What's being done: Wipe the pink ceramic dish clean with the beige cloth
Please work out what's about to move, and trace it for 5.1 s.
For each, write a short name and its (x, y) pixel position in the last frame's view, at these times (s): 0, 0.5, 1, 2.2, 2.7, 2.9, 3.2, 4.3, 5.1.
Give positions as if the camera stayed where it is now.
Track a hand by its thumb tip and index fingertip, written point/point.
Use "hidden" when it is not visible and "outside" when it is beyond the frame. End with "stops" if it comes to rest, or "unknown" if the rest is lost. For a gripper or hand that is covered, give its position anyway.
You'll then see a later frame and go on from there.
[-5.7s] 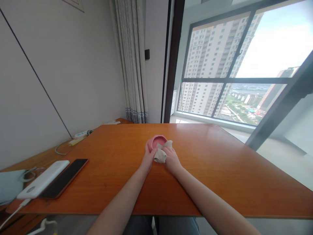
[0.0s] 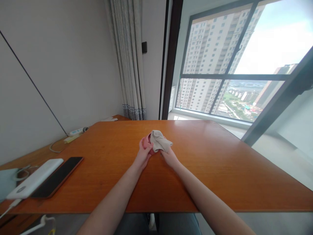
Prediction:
pink ceramic dish: (149, 144) (159, 158) (148, 142) (161, 151) (152, 144) (153, 144) (162, 148) (162, 157) (162, 158)
beige cloth: hidden (163, 148) (164, 142) (169, 138) (167, 141) (165, 144) (172, 143) hidden (163, 141)
left hand: (154, 143)/(147, 137) (155, 145)/(160, 148) (145, 139)/(146, 136) (152, 142)/(158, 142) (147, 139)/(151, 138) (148, 140)/(150, 138) (154, 144)/(157, 142) (156, 146)/(161, 149) (157, 147)/(161, 148)

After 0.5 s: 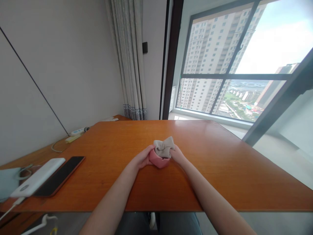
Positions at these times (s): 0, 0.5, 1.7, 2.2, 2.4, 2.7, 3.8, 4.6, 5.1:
pink ceramic dish: (159, 157) (149, 142) (162, 150) (152, 144) (154, 143) (163, 148) (163, 156) (163, 157) (163, 151)
beige cloth: (164, 148) (165, 142) (170, 138) (168, 141) (165, 143) (173, 143) hidden (163, 140) (170, 139)
left hand: (155, 144)/(161, 147) (146, 139)/(146, 135) (153, 141)/(159, 142) (147, 139)/(151, 138) (148, 140)/(150, 138) (155, 144)/(157, 142) (157, 146)/(162, 148) (158, 147)/(162, 148) (153, 141)/(159, 142)
right hand: (166, 146)/(163, 147) (165, 145)/(164, 138) (167, 143)/(166, 139) (165, 143)/(165, 135) (162, 145)/(162, 138) (169, 144)/(166, 138) unknown

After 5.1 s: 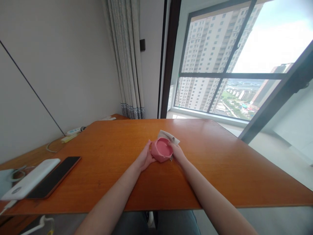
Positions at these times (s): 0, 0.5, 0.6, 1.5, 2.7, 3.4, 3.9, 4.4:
pink ceramic dish: (162, 150) (158, 148) (154, 143) (160, 144) (157, 144) (163, 146) (159, 144) (158, 148)
beige cloth: (169, 138) (169, 143) (168, 146) (170, 149) (167, 151) (172, 148) (169, 149) (168, 152)
left hand: (151, 140)/(158, 140) (152, 142)/(154, 140) (152, 141)/(151, 138) (156, 145)/(155, 141) (155, 144)/(153, 144) (158, 146)/(157, 147) (151, 141)/(156, 144) (153, 143)/(155, 144)

